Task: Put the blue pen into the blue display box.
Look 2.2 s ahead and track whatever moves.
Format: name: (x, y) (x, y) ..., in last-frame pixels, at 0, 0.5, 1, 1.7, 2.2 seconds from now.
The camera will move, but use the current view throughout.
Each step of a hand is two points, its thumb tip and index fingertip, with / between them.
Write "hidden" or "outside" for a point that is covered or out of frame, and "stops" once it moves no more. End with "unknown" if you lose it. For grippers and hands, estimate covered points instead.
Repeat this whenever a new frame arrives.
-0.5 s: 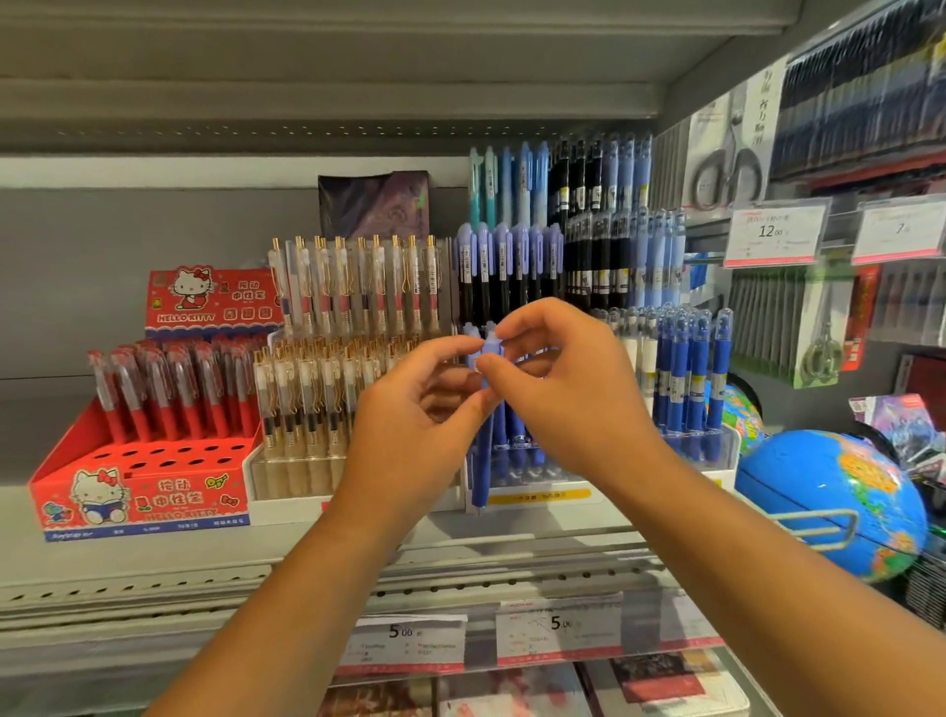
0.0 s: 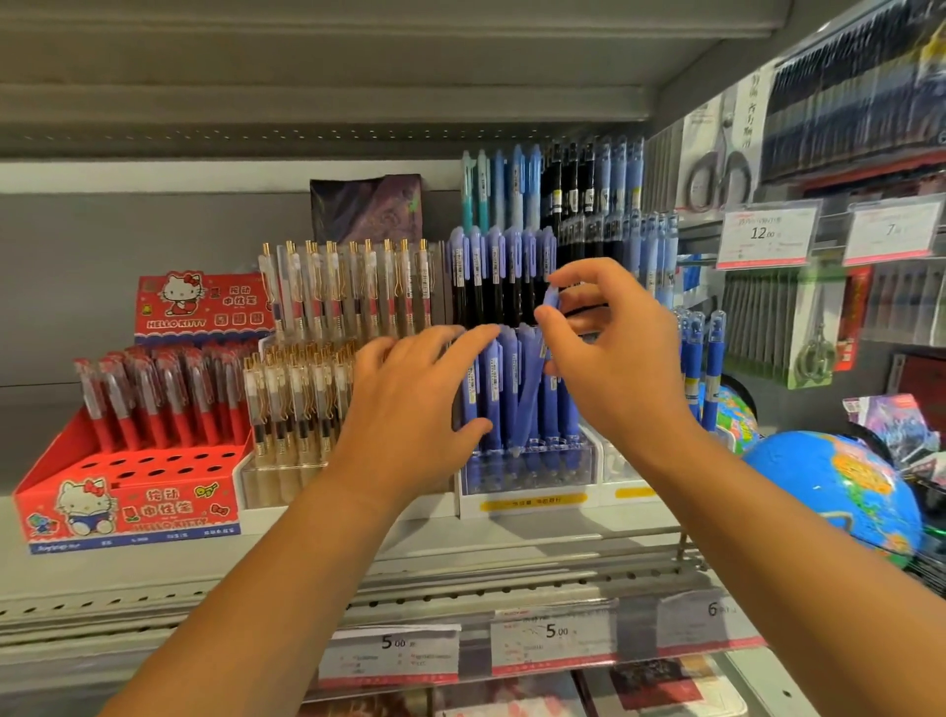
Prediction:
blue pen: (534, 374) (514, 403) stops
left hand: (492, 423)/(493, 322) (489, 424)/(488, 324) (496, 433)/(488, 316) (413, 449)/(386, 462) (94, 452)/outside
right hand: (544, 303)/(548, 281) (508, 350)/(510, 326) (503, 376)/(520, 330) (519, 444)/(545, 443) (230, 486)/(225, 454)

